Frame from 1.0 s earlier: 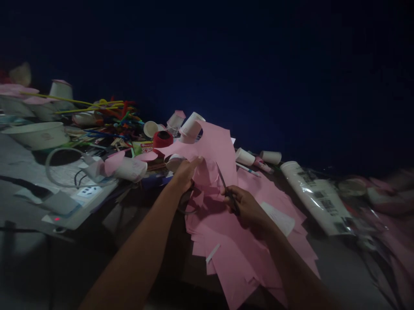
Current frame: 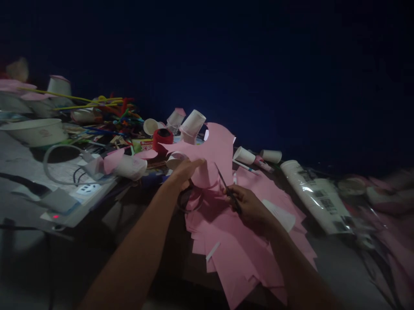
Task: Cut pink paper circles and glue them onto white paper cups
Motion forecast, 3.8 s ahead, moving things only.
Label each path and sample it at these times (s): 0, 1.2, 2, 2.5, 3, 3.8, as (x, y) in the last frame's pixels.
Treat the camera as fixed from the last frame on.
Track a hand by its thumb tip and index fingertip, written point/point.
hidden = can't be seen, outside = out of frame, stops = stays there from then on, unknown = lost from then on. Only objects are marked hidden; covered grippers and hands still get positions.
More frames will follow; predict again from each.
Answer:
black-handled scissors: (228, 190) (231, 183) (234, 182) (233, 182) stops
pink paper sheet with cutouts: (216, 153) (221, 148) (222, 147) (223, 148) (225, 150) hidden
left hand: (206, 159)/(203, 160) (224, 167)/(223, 170) (226, 169)/(222, 175) unknown
right hand: (225, 198)/(223, 196) (224, 190)/(224, 186) (230, 188)/(228, 185) (228, 188)/(227, 185) (227, 188)/(226, 184) (226, 190)/(225, 189)

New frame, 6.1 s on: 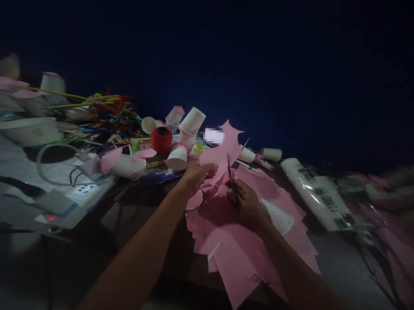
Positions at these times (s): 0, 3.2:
pink paper sheet with cutouts: (226, 148) (231, 163)

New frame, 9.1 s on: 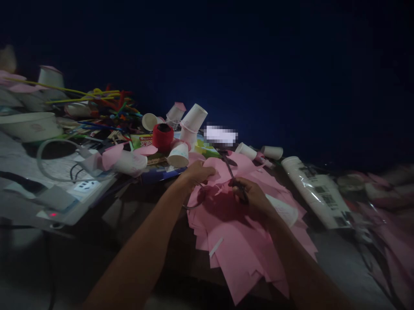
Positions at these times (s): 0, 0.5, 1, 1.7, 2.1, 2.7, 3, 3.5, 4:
black-handled scissors: (235, 182) (271, 172) (296, 171) (284, 170) (276, 175) (284, 174) (285, 173) (285, 173) (296, 179)
pink paper sheet with cutouts: (235, 168) (253, 161) (253, 169) (264, 161) stops
pink paper circle: (216, 171) (215, 159) (210, 159) (206, 155) stops
left hand: (216, 171)/(212, 168) (217, 158)/(216, 162) (210, 155)/(216, 158) (200, 148)/(210, 152) (199, 145)/(209, 149) (201, 147)/(208, 151) stops
right hand: (231, 187)/(229, 185) (252, 170)/(256, 166) (253, 175)/(258, 165) (250, 178)/(255, 167) (251, 182)/(252, 169) (260, 179)/(266, 168) (258, 179)/(264, 165) (261, 176)/(266, 169) (246, 181)/(240, 176)

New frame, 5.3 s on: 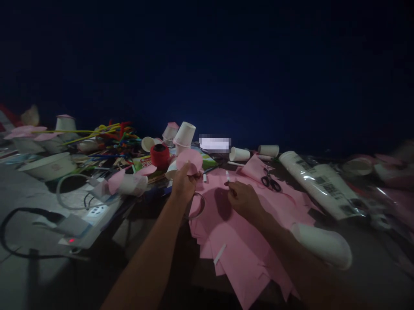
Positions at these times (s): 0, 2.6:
pink paper circle: (190, 162) (198, 165)
small white glue tube: (228, 179) (225, 189)
left hand: (192, 159)/(191, 166) (204, 168)/(200, 167)

